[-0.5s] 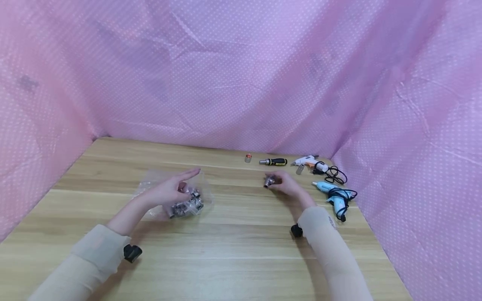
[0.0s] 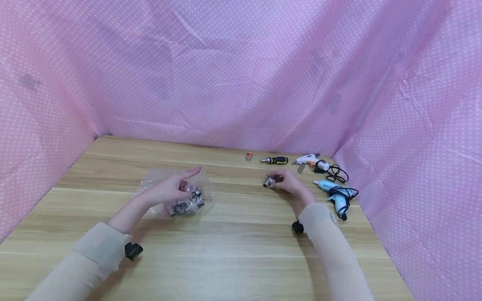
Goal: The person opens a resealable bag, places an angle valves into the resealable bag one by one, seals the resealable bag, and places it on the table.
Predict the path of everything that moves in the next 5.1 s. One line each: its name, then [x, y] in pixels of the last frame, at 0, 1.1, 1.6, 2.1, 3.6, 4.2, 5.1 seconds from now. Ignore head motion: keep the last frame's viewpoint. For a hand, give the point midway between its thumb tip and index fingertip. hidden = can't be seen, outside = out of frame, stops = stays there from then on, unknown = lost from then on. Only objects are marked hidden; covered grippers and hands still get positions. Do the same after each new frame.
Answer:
clear resealable bag: [175, 196] [175, 195] [175, 194] [175, 195] [194, 187] [221, 182] [239, 173]
silver angle valve: [270, 181] [248, 177] [212, 187] [197, 188] hidden hidden hidden
left hand: [193, 183] [192, 181] [192, 181] [192, 181] [191, 185] [203, 199] [212, 146]
right hand: [267, 182] [247, 177] [210, 188] [194, 188] [216, 163] [238, 148] [272, 145]

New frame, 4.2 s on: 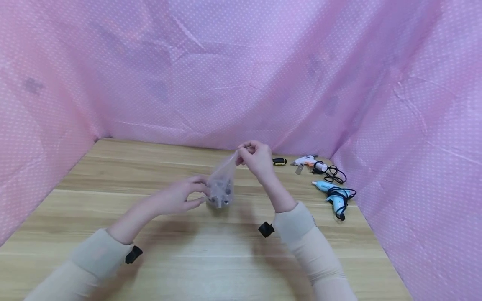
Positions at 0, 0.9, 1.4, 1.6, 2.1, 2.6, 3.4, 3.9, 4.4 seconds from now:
clear resealable bag: [221, 184] [239, 175] [238, 176] [238, 176] [234, 179] stops
left hand: [203, 201] [212, 148] [211, 146] [210, 149] [209, 152] [212, 153] [214, 155] [209, 155] [205, 154]
right hand: [237, 150] [271, 147] [268, 147] [270, 146] [222, 147] [215, 152] [235, 157] [252, 158] [265, 159]

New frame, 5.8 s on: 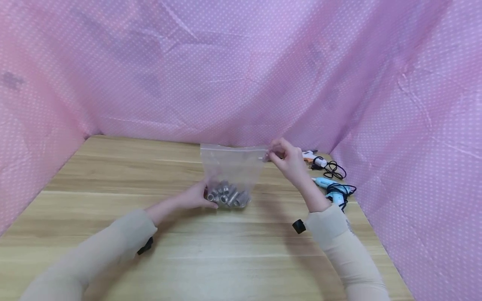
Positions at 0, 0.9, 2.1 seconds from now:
clear resealable bag: [231, 177] [225, 196] [224, 191]
left hand: [217, 190] [206, 200] [218, 206]
right hand: [267, 151] [250, 167] [235, 173]

